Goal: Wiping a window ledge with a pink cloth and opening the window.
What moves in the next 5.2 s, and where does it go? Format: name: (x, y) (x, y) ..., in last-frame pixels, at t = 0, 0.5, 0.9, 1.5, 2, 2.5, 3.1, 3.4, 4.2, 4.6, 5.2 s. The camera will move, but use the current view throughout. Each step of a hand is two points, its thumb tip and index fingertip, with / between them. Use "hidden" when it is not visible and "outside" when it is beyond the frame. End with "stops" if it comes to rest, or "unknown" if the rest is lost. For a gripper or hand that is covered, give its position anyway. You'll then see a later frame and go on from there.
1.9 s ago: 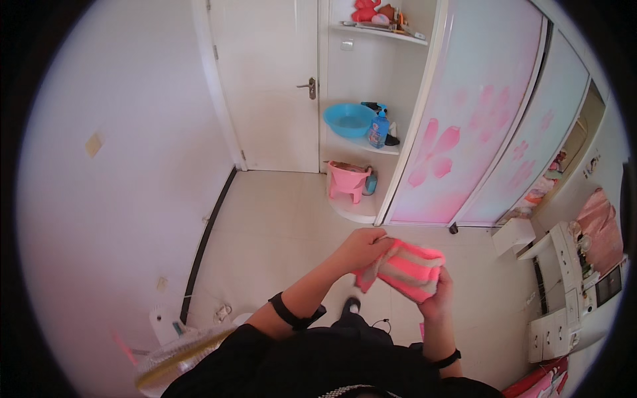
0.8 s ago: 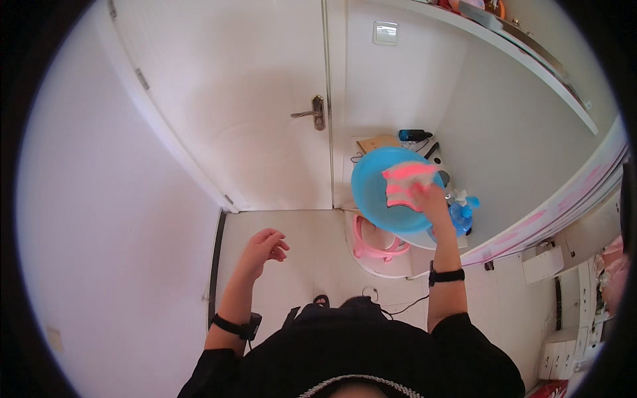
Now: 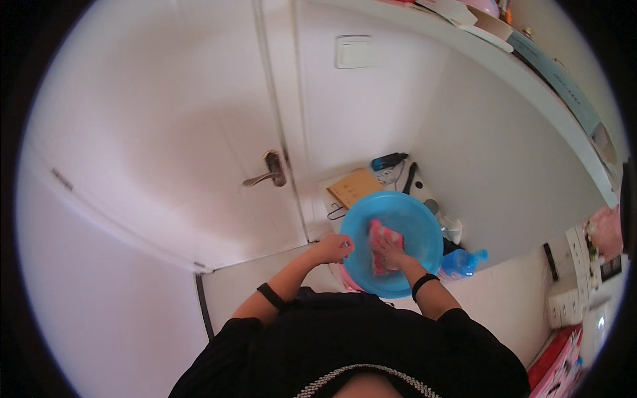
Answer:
pink and white striped cloth: (384, 246) (385, 254) (380, 244) hidden hidden hidden hidden hidden hidden hidden (520, 314)
left hand: (352, 250)/(349, 251) (354, 240)/(354, 239) (387, 225)/(386, 239) (396, 205)/(399, 213) (406, 210)/(400, 213) (398, 212)/(397, 211) (404, 233)/(398, 231) (392, 188)/(398, 205) (386, 204)/(380, 211) (369, 186)/(365, 179) (532, 310)/(525, 312)
right hand: (379, 266)/(369, 245) (384, 259)/(391, 246) (383, 233)/(381, 233) (396, 209)/(393, 218) (405, 211)/(396, 206) (401, 212)/(392, 208) (394, 226)/(392, 232) (372, 201)/(389, 199) (405, 258)/(396, 251) outside outside

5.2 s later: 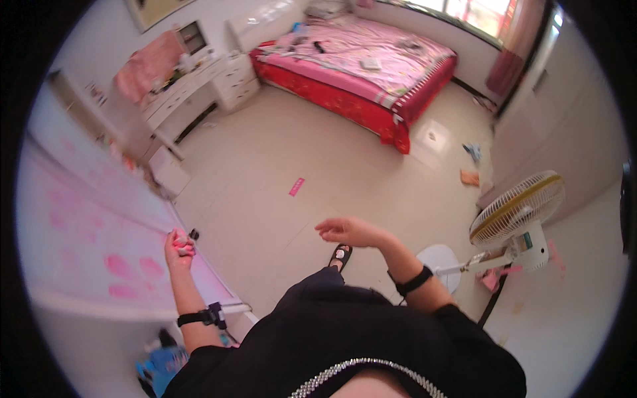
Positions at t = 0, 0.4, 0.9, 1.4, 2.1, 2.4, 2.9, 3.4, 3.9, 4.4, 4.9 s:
pink and white striped cloth: (184, 246) (369, 109) (459, 89) (450, 58) (478, 48) (469, 37) (467, 33) (479, 33) (481, 45) (474, 41) (471, 37)
left hand: (176, 226)/(179, 240) (381, 99)/(384, 102) (456, 88)/(456, 87) (449, 56)/(449, 60) (468, 40)/(470, 41) (463, 29)/(462, 30) (464, 27)/(464, 27) (475, 29)/(475, 30) (456, 28)/(455, 26) stops
right hand: (323, 232)/(317, 225) (382, 120)/(379, 123) (453, 90)/(453, 88) (453, 56)/(449, 57) (483, 49)/(484, 50) (473, 40)/(472, 40) (474, 38)/(477, 41) (487, 35)/(490, 37) (478, 43)/(484, 45) (469, 38)/(474, 39) (472, 38)/(472, 37)

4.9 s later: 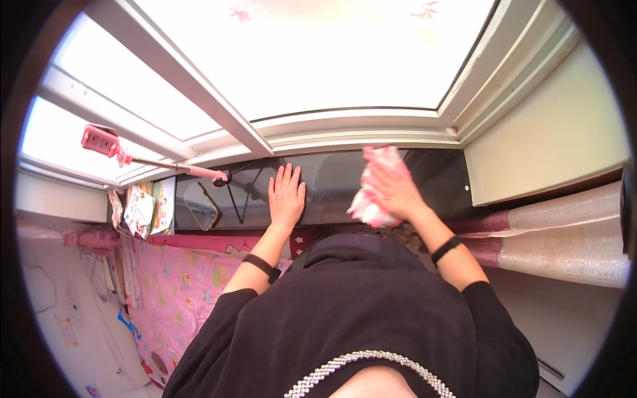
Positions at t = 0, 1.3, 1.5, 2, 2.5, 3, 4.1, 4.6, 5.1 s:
pink and white striped cloth: (378, 187) (443, 175) (390, 181) (449, 182) (383, 191) (456, 206) (495, 226) (474, 217) hidden
right hand: (382, 190)/(378, 173) (439, 162)/(449, 149) (384, 178)/(388, 157) (446, 174)/(448, 157) (369, 207)/(366, 183) (449, 216)/(448, 198) (500, 218)/(501, 212) (492, 210)/(491, 203) unknown

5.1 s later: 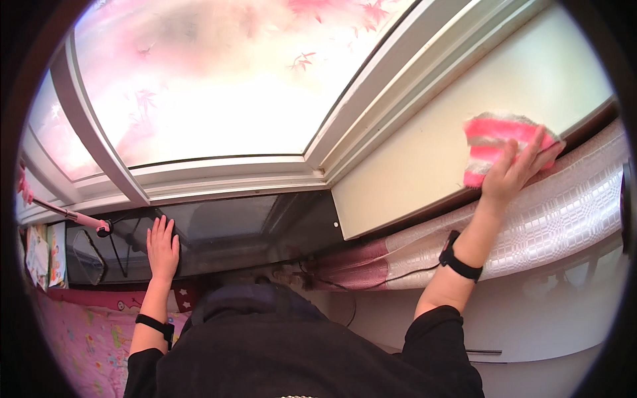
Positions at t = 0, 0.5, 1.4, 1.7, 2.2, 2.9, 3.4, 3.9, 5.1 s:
pink and white striped cloth: (506, 149) (363, 229) (308, 210) (333, 203) (208, 214) (265, 205) (421, 120) (412, 125) (542, 149)
left hand: (174, 237)/(170, 221) (174, 241)/(169, 223) (178, 240)/(172, 224) (178, 243)/(173, 226) (174, 245)/(170, 228) (168, 243)/(159, 229) (168, 241)/(160, 227) stops
right hand: (516, 139)/(537, 122) (369, 224)/(385, 212) (294, 225)/(291, 210) (311, 203)/(325, 191) (210, 238)/(198, 227) (265, 226)/(255, 215) (421, 152)/(409, 131) (394, 153)/(396, 135) (533, 145)/(551, 130)

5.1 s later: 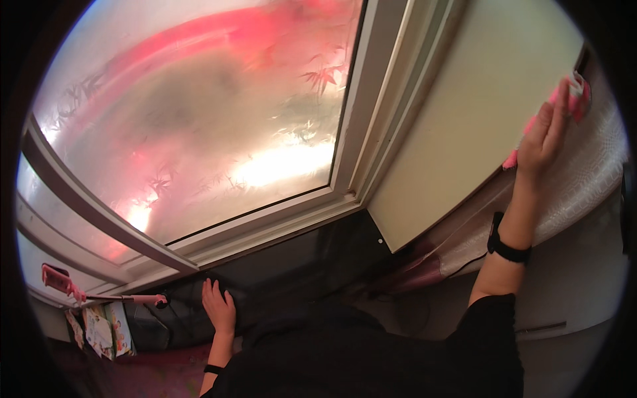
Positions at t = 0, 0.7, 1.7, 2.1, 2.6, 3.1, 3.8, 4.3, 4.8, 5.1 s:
pink and white striped cloth: (557, 111) (433, 243) (448, 57) (401, 163) (342, 223) (233, 277) (326, 252) stops
pink selfie stick tripod: (117, 298) (117, 298) (117, 298) (117, 298) (117, 298) (117, 298) (117, 298) (118, 328) (166, 383) (183, 376)
left hand: (229, 289)/(219, 278) (230, 290)/(219, 279) (230, 290)/(219, 278) (229, 291)/(218, 280) (227, 287)/(217, 276) (217, 288)/(208, 278) (123, 296)/(109, 294) (89, 334)/(97, 331) (151, 376)/(152, 374) (176, 379)/(178, 380)
right hand: (547, 110)/(560, 85) (430, 239)/(432, 226) (437, 55)/(430, 31) (389, 187)/(382, 165) (329, 250)/(321, 233) (251, 305)/(232, 299) (333, 273)/(319, 268) stops

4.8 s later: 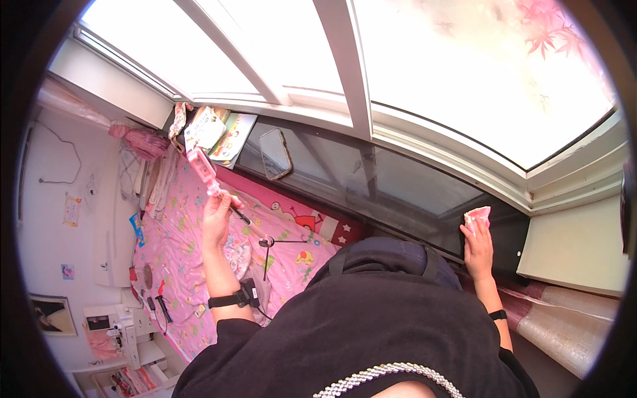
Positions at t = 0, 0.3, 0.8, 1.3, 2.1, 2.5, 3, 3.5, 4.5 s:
pink and white striped cloth: (477, 219) (478, 220) (477, 214) (522, 227) hidden hidden (516, 73) hidden hidden
pink selfie stick tripod: (239, 213) (251, 215) (257, 211) (257, 211) (257, 211) (257, 211) (257, 211) hidden hidden
left hand: (228, 197)/(230, 197) (242, 214)/(242, 215) (281, 211)/(282, 216) (341, 167)/(342, 167) (345, 166)/(345, 167) (347, 168)/(347, 169) stops
right hand: (467, 239)/(463, 227) (466, 239)/(462, 226) (463, 232)/(460, 217) (508, 229)/(514, 218) unknown

